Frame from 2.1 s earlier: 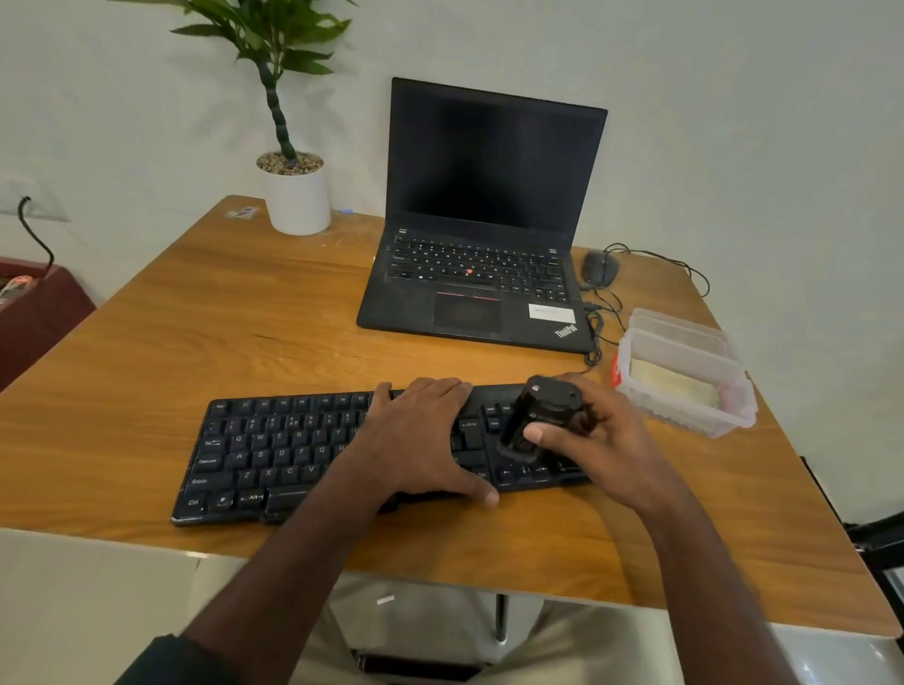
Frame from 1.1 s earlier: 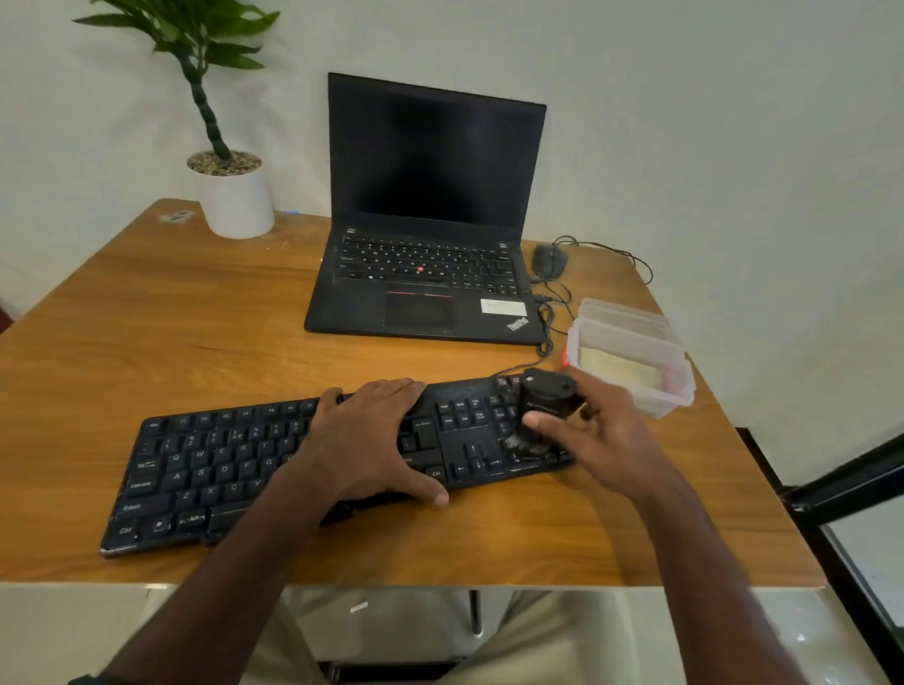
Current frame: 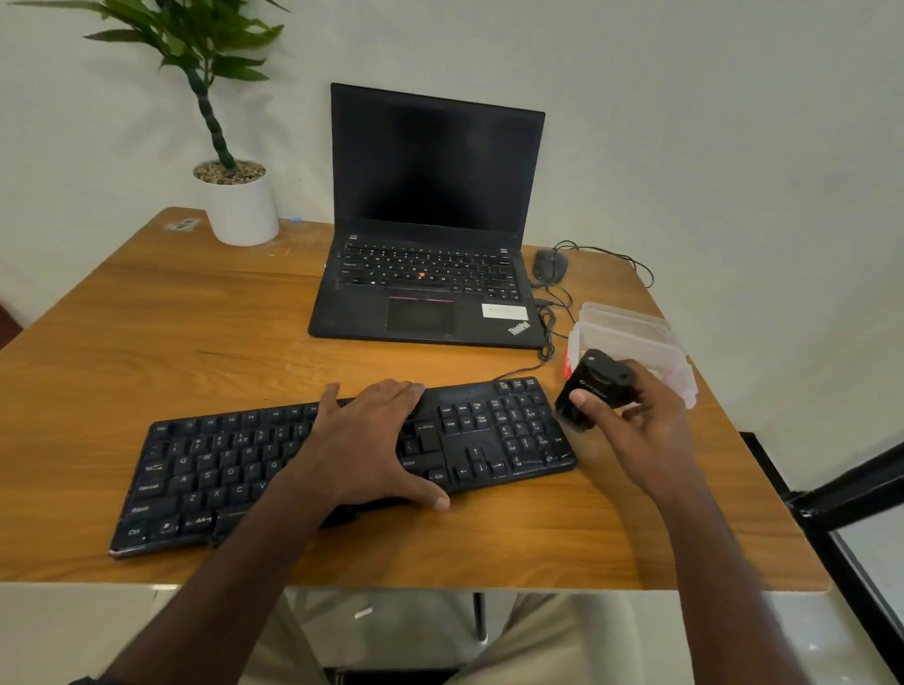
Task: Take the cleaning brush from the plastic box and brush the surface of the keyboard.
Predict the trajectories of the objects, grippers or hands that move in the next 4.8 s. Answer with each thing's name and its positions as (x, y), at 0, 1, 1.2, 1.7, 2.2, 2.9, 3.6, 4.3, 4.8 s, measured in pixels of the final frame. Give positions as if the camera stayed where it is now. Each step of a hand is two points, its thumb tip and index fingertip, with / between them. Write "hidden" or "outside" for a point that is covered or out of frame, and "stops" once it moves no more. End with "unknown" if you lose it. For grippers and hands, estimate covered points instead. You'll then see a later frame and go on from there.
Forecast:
black cleaning brush: (593, 388) (155, 470) (121, 498) (146, 494) (202, 507) (148, 556) (169, 566) (269, 485) (228, 502)
black keyboard: (353, 459) (384, 458) (378, 460) (391, 458) (387, 451) (392, 449) (390, 437) (383, 440) (392, 437)
left hand: (452, 498)/(424, 374) (173, 587)/(179, 412) (157, 590)/(198, 426) (159, 592)/(187, 416) (163, 580)/(183, 415) (179, 570)/(184, 418) (188, 560)/(189, 422) (200, 574)/(190, 416) (213, 556)/(189, 416)
right hand: (575, 397)/(587, 372) (134, 492)/(143, 458) (88, 530)/(86, 480) (119, 523)/(117, 483) (174, 533)/(187, 483) (96, 604)/(138, 535) (129, 614)/(153, 557) (251, 506)/(275, 457) (201, 533)/(206, 488)

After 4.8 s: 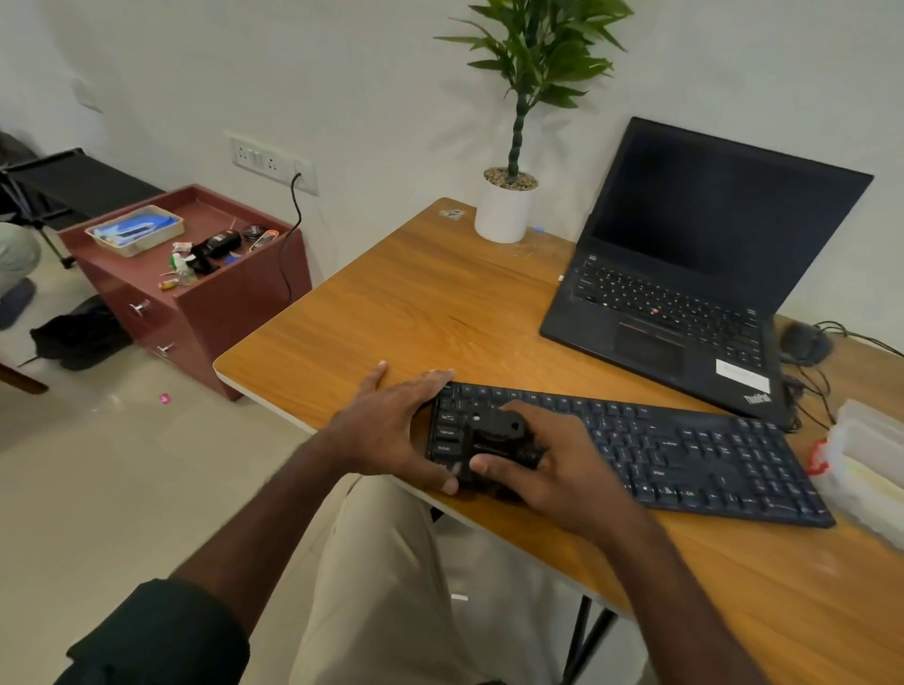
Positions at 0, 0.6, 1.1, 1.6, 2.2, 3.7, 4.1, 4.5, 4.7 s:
black cleaning brush: (494, 446) (551, 445) (563, 447) (547, 444) (629, 461) (731, 460) (669, 460) (776, 467) (701, 467)
black keyboard: (624, 453) (626, 453) (626, 453) (626, 453) (621, 452) (615, 442) stops
left hand: (456, 483)/(451, 366) (460, 482)/(458, 367) (460, 482)/(458, 368) (462, 482)/(462, 370) (457, 476)/(462, 368) (573, 500)/(552, 371) stops
right hand: (474, 461)/(477, 428) (536, 455)/(537, 430) (548, 459)/(549, 430) (531, 453)/(535, 425) (609, 466)/(611, 439) (708, 462)/(717, 428) (643, 467)/(658, 439) (766, 471)/(774, 441) (676, 471)/(693, 442)

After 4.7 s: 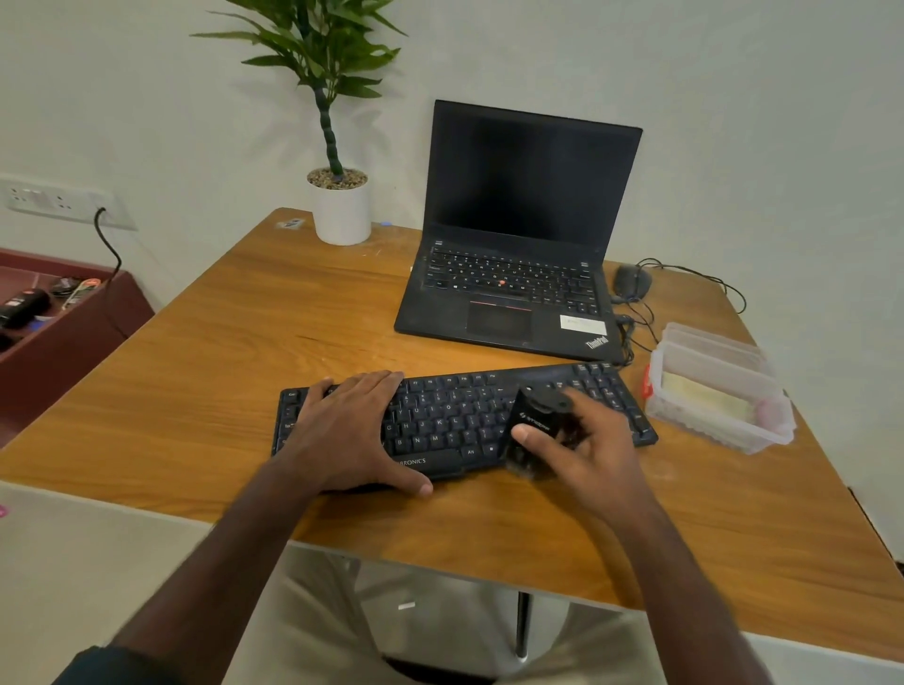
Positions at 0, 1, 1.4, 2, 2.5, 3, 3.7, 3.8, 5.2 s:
black cleaning brush: (537, 425) (476, 423) (488, 418) (503, 437) (537, 418) (566, 406) (541, 410) (543, 429) (569, 397)
black keyboard: (466, 422) (464, 423) (466, 423) (465, 424) (463, 424) (435, 421) stops
left hand: (437, 487)/(403, 365) (436, 487)/(402, 363) (436, 487)/(402, 363) (436, 488)/(402, 365) (435, 489)/(404, 366) (425, 477)/(397, 355) (480, 456)/(430, 365) (480, 457)/(430, 364) (515, 465)/(482, 366)
right hand: (519, 435)/(526, 404) (457, 432)/(460, 401) (470, 428)/(475, 394) (486, 436)/(486, 409) (523, 416)/(528, 383) (555, 402)/(566, 379) (524, 411)/(537, 386) (525, 431)/(532, 402) (553, 404)/(566, 378)

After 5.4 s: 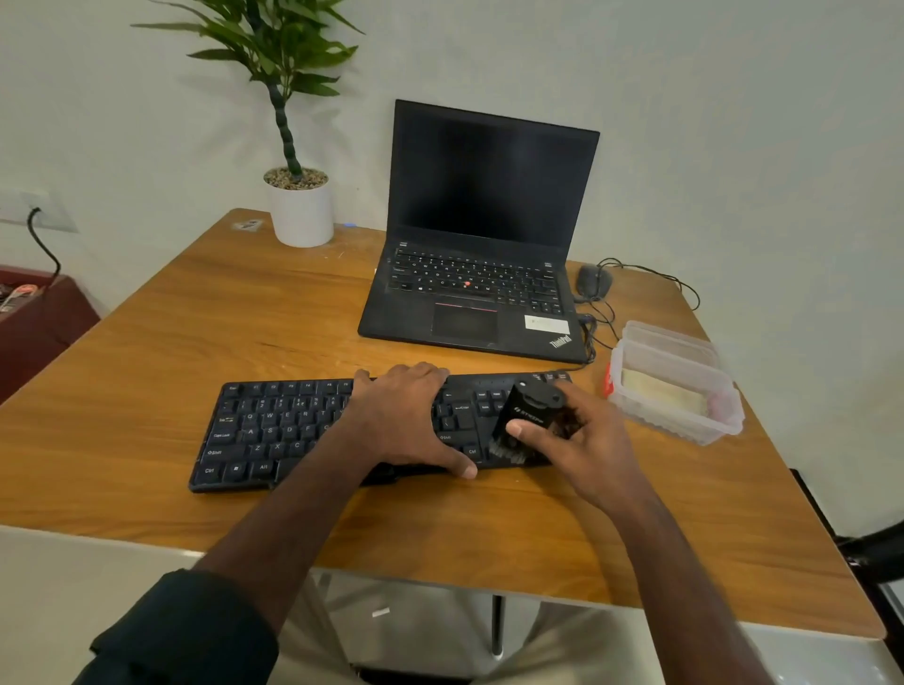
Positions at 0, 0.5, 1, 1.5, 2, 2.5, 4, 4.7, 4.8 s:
black cleaning brush: (525, 417) (550, 410) (549, 393) (583, 403) (632, 415) (622, 426) (602, 404) (613, 396) (602, 415)
right hand: (513, 427)/(521, 395) (532, 418)/(539, 385) (530, 399)/(545, 366) (567, 408)/(577, 385) (617, 422)/(631, 401) (605, 430)/(621, 410) (584, 400)/(593, 385) (599, 390)/(608, 377) (586, 406)/(594, 393)

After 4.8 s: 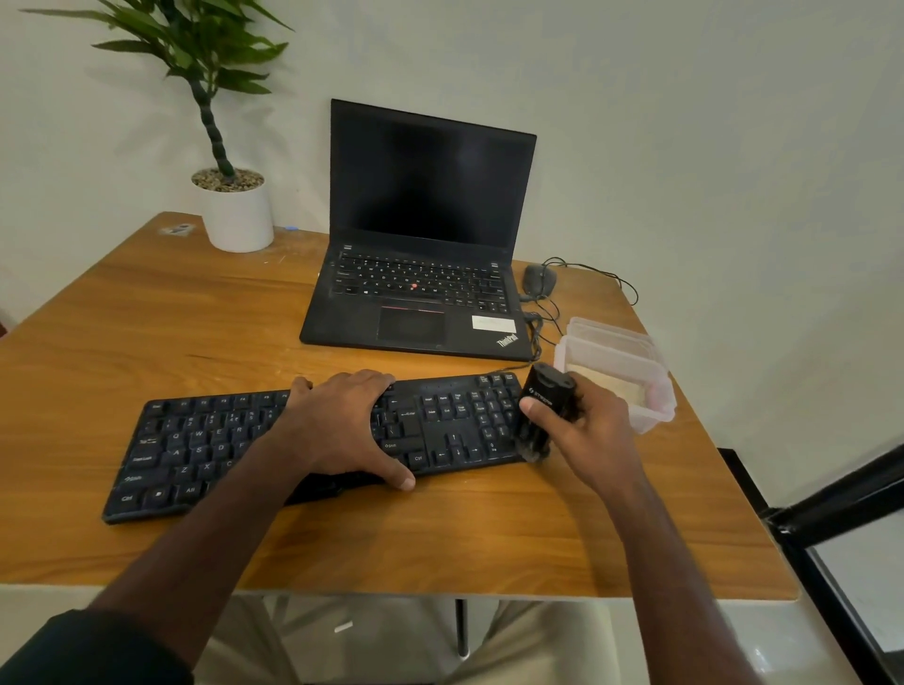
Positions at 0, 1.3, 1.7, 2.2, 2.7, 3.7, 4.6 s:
black cleaning brush: (544, 410) (572, 426) (526, 428) (485, 433) (505, 424) (455, 372) (520, 358)
right hand: (528, 402)/(535, 388) (561, 421)/(572, 411) (508, 431)/(519, 411) (467, 437)/(482, 415) (492, 419)/(508, 401) (441, 371)/(456, 358) (515, 348)/(522, 335)

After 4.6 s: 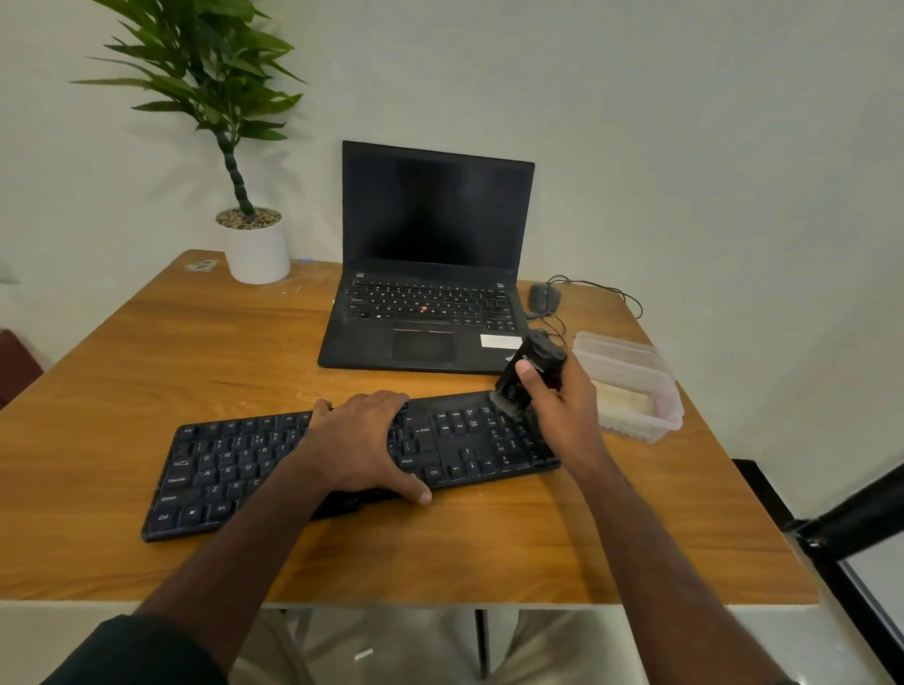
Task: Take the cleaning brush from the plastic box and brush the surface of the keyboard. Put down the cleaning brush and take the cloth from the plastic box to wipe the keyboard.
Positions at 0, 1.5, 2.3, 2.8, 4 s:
black cleaning brush: (528, 373) (633, 495) stops
pale yellow cloth: (623, 401) (599, 389) (489, 419) (282, 376) (213, 376)
black keyboard: (357, 458) (370, 450) (370, 450) (370, 450) (391, 453)
left hand: (436, 497)/(408, 393) (564, 379)/(568, 384) (393, 383)/(392, 392) (275, 371)/(298, 407) (209, 532)/(192, 414)
right hand: (523, 363)/(529, 351) (605, 402)/(600, 375) (465, 407)/(475, 389) (286, 399)/(292, 386) (259, 388)/(239, 350)

